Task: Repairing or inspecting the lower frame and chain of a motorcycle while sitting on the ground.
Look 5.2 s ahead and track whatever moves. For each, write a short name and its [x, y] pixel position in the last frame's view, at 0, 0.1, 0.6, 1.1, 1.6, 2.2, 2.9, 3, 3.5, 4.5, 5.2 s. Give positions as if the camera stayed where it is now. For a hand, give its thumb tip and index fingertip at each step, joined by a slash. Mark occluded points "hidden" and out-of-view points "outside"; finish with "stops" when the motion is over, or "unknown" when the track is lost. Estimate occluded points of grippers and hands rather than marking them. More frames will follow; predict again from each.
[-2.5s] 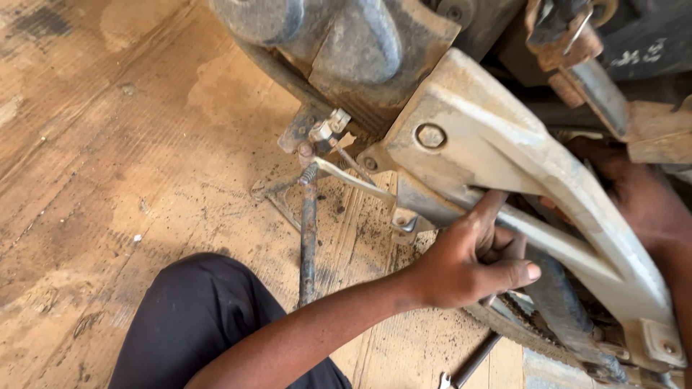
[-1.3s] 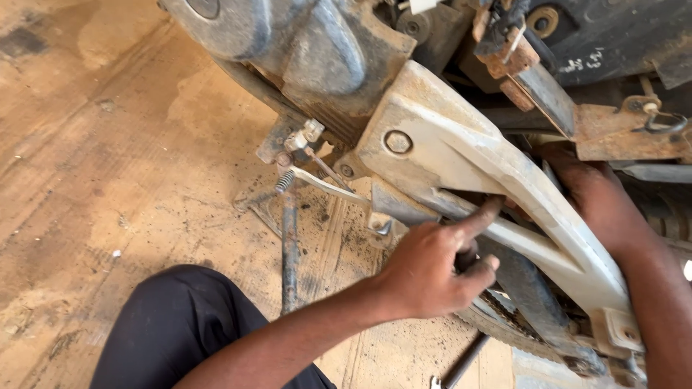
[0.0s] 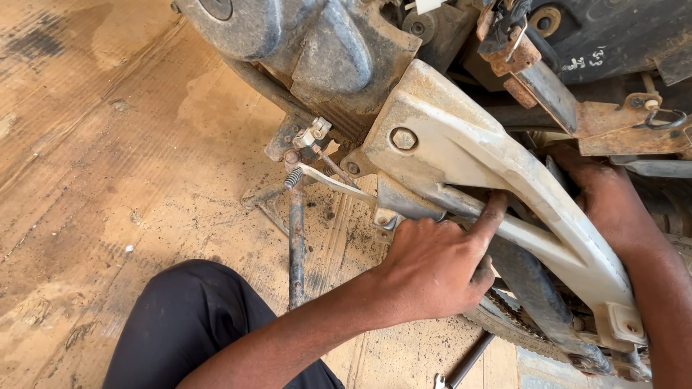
left hand: [486, 279]/[491, 195] [485, 279]/[492, 192] [481, 248]/[494, 175] [487, 253]/[492, 185] [480, 257]/[497, 187] [479, 260]/[509, 188] [483, 249]/[494, 188] [480, 252]/[493, 188] [477, 253]/[497, 191] [480, 256]/[501, 191] [479, 254]/[502, 203]
right hand: [544, 199]/[553, 150] [537, 202]/[545, 143] [536, 189]/[551, 131] [539, 184]/[541, 133] [543, 181]/[544, 130] [531, 187]/[542, 133] [521, 195]/[540, 133] [519, 195]/[540, 133] [533, 203]/[545, 141] [537, 197]/[546, 149] [530, 198]/[540, 148]

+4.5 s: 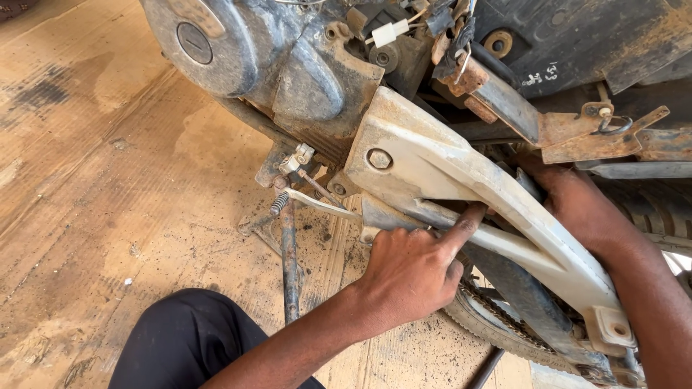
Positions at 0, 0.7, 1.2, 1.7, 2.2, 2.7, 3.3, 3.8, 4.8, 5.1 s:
left hand: [456, 267]/[471, 203] [455, 264]/[473, 214] [461, 265]/[467, 208] [456, 265]/[465, 209] [456, 265]/[470, 214] [456, 272]/[472, 206] [470, 292]/[474, 214] [455, 279]/[471, 204] [457, 277]/[479, 206] [454, 271]/[483, 215]
right hand: [516, 207]/[521, 160] [509, 208]/[515, 160] [508, 205]/[518, 152] [500, 212]/[517, 152] [507, 221]/[516, 167] [508, 214]/[526, 169] [512, 215]/[525, 167] [530, 208]/[524, 164] [526, 207]/[537, 178] [517, 203]/[532, 183]

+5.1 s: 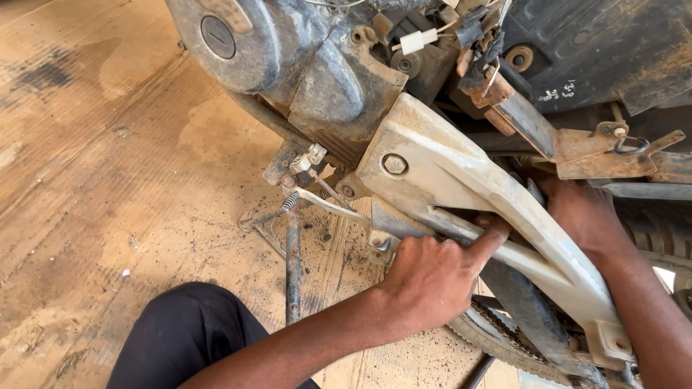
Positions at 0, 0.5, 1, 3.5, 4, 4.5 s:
left hand: [465, 269]/[497, 216] [464, 269]/[493, 210] [462, 274]/[477, 203] [463, 269]/[463, 220] [473, 290]/[475, 205] [483, 278]/[459, 202]
right hand: [525, 206]/[540, 187] [519, 214]/[534, 165] [532, 210]/[544, 179] unknown

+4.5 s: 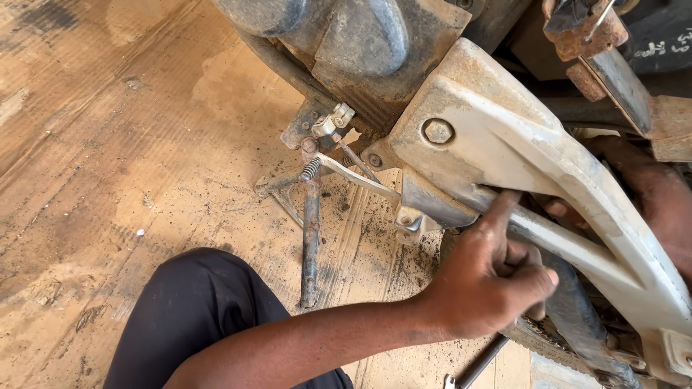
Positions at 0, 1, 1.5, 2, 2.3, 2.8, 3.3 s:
left hand: [545, 283]/[509, 191] [544, 293]/[525, 208] [511, 267]/[526, 193] [503, 265]/[526, 181] [499, 263]/[524, 184] [498, 245]/[526, 183] [490, 237]/[522, 198]

